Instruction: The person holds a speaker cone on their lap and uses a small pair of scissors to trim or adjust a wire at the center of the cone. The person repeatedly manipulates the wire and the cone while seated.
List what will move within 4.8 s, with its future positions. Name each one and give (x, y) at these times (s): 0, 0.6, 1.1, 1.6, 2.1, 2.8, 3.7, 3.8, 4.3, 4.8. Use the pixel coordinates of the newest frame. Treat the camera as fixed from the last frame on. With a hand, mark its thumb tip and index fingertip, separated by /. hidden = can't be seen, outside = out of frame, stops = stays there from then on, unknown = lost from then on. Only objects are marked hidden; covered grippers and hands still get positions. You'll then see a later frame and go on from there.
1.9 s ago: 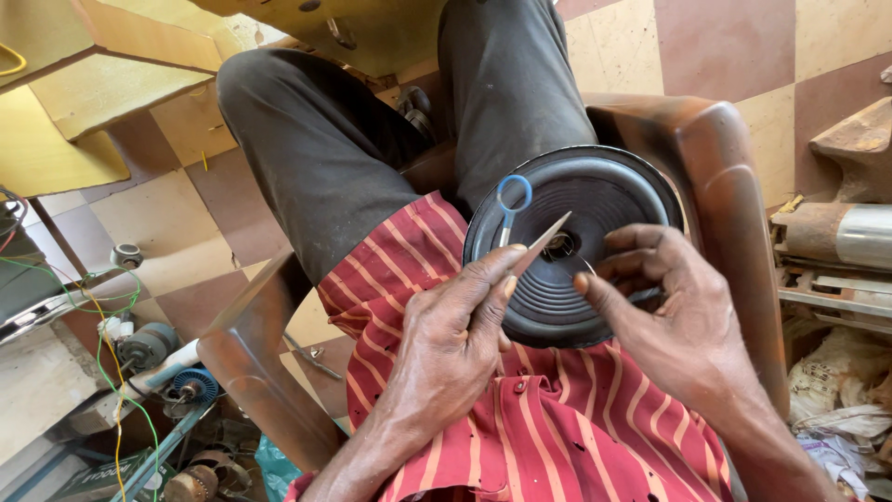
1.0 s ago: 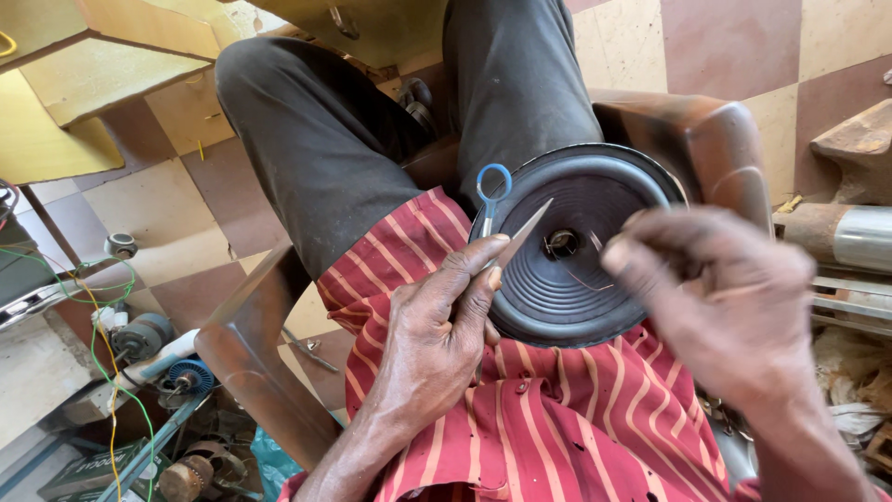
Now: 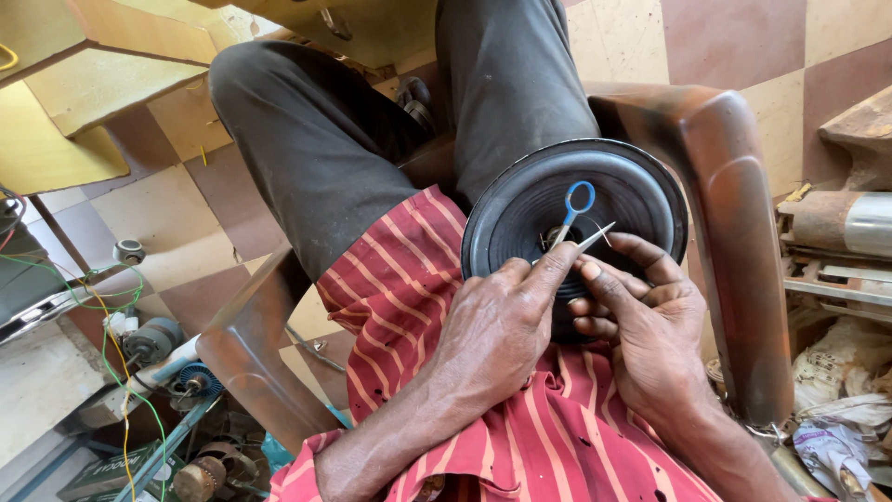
small blue-handled scissors: (557, 255) (557, 269) (534, 274) (563, 262) (571, 281) (555, 267) (528, 281) (533, 284) (549, 298) (522, 291)
left hand: (548, 292)/(571, 237) (553, 296)/(577, 254) (534, 302)/(555, 252) (551, 297)/(575, 245) (566, 311)/(594, 268) (545, 307)/(569, 256) (518, 311)/(542, 264) (519, 319)/(544, 274) (537, 329)/(566, 286) (511, 320)/(537, 275)
right hand: (598, 269)/(611, 241) (613, 284)/(622, 266) (698, 295)/(665, 295) (706, 259)/(611, 266) (729, 290)/(630, 309) (693, 264)/(617, 287) (714, 285)/(651, 294) (699, 280)/(633, 293) (713, 286)/(631, 311) (711, 284)/(646, 300)

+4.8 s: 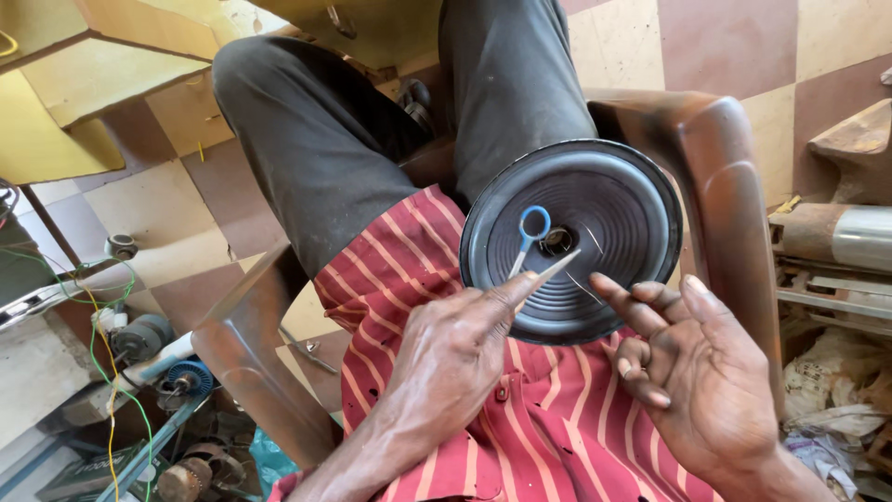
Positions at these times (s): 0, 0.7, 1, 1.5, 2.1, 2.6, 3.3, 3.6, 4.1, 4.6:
small blue-handled scissors: (519, 283) (546, 295) (555, 325) (541, 287) (570, 334) (420, 260) (491, 152) (488, 141) (481, 240) (549, 253)
left hand: (508, 312)/(533, 268) (535, 327)/(563, 281) (532, 361)/(573, 309) (529, 321)/(554, 276) (533, 379)/(580, 329) (437, 277)/(421, 237) (512, 170)/(503, 124) (505, 159)/(497, 110) (497, 272)/(494, 227) (553, 282)/(560, 239)
right hand: (701, 281)/(639, 296) (695, 283)/(622, 307) (737, 317)/(651, 333) (694, 275)/(612, 289) (758, 340)/(654, 349) (676, 240)/(699, 179) (601, 344)/(615, 291) (592, 314)/(629, 245) (570, 251)/(569, 228) (601, 247)/(597, 220)

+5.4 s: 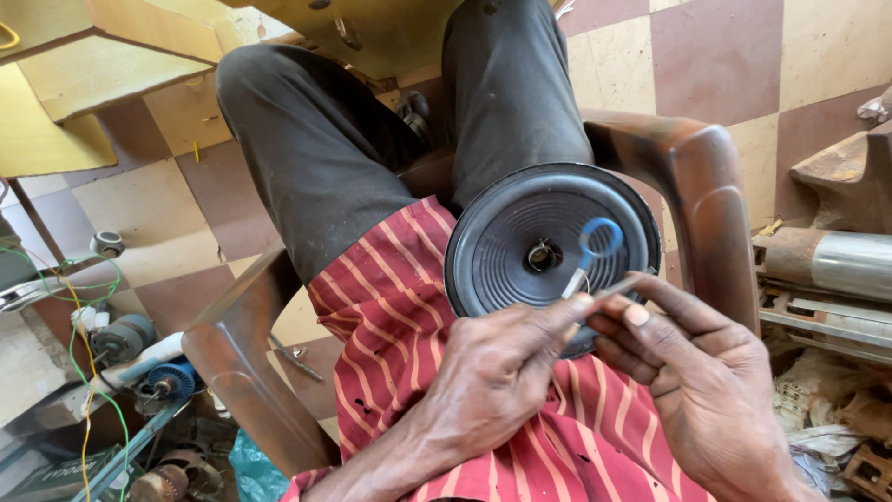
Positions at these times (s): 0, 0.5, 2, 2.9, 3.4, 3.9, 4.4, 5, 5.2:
small blue-handled scissors: (571, 300) (533, 277) (571, 290) (539, 272) (550, 274) (555, 293) (548, 275) (407, 228) (420, 251)
left hand: (562, 333)/(581, 287) (539, 295)/(544, 258) (571, 321)/(592, 276) (544, 292)/(549, 254) (557, 295)/(567, 258) (549, 325)/(566, 286) (551, 293)/(565, 252) (429, 259)/(393, 202) (421, 256)/(413, 246)
right hand: (651, 310)/(635, 278) (667, 274)/(614, 264) (715, 292)/(634, 271) (667, 258)/(609, 235) (677, 254)/(586, 246) (766, 322)/(662, 274) (684, 270)/(596, 250) (778, 310)/(749, 236) (660, 253)/(683, 189)

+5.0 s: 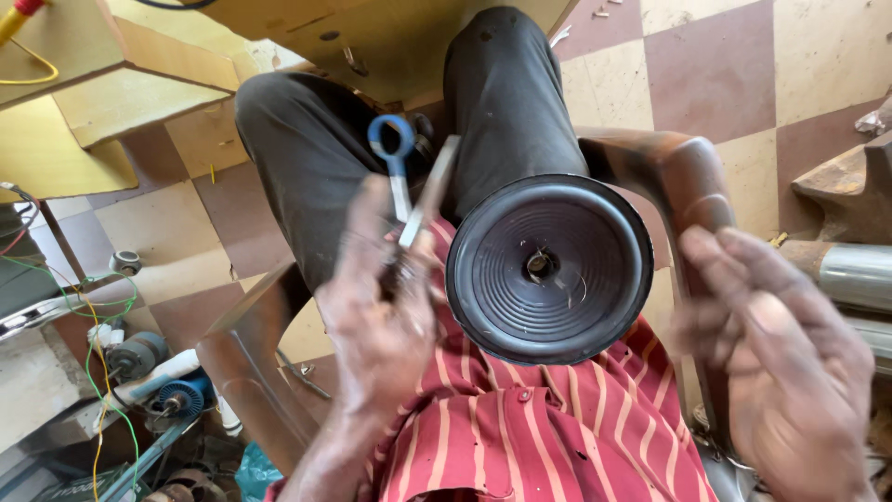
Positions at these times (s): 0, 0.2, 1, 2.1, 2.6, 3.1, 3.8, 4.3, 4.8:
small blue-handled scissors: (407, 231) (421, 257) (528, 162) (543, 285) (551, 288) (509, 272) (558, 293) (512, 273) (551, 292)
left hand: (428, 260)/(394, 208) (421, 261)/(415, 253) (535, 169)/(517, 162) (549, 292)/(534, 278) (558, 295)/(546, 292) (519, 288)/(505, 274) (564, 300)/(552, 298) (526, 288)/(516, 278) (558, 299)/(543, 297)
right hand: (757, 302)/(730, 235) (649, 254)/(668, 193) (607, 352)/(661, 288) (601, 281)/(589, 262) (607, 292)/(592, 271) (691, 299)/(652, 281) (686, 278)/(585, 291) (716, 294)/(633, 287) (675, 276)/(585, 286)

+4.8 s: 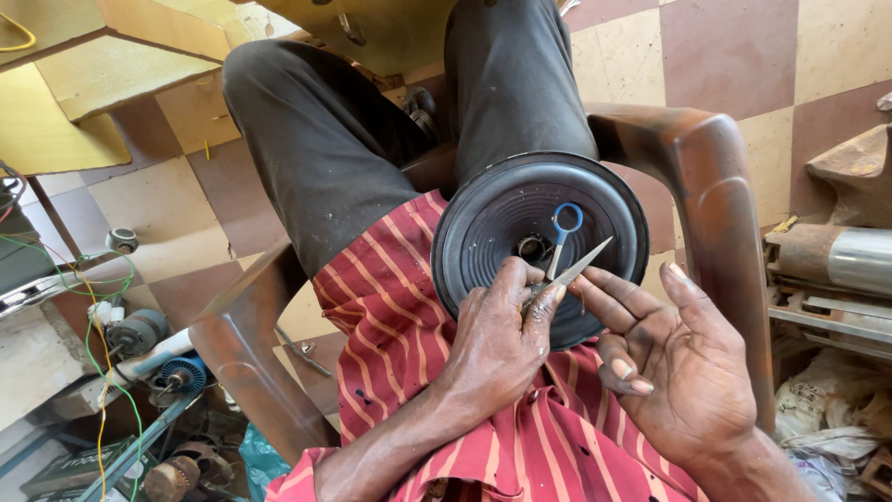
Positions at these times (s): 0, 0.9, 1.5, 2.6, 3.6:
small blue-handled scissors: (551, 282) (531, 287) (585, 324) (531, 279) (502, 168)
left hand: (557, 290)/(542, 287) (538, 294)/(527, 287) (577, 333)/(570, 317) (532, 306)/(520, 283) (506, 175)/(490, 155)
right hand: (682, 267)/(586, 275) (689, 282)/(599, 279) (761, 319)/(632, 314) (780, 324)/(697, 286) (623, 335)/(639, 313)

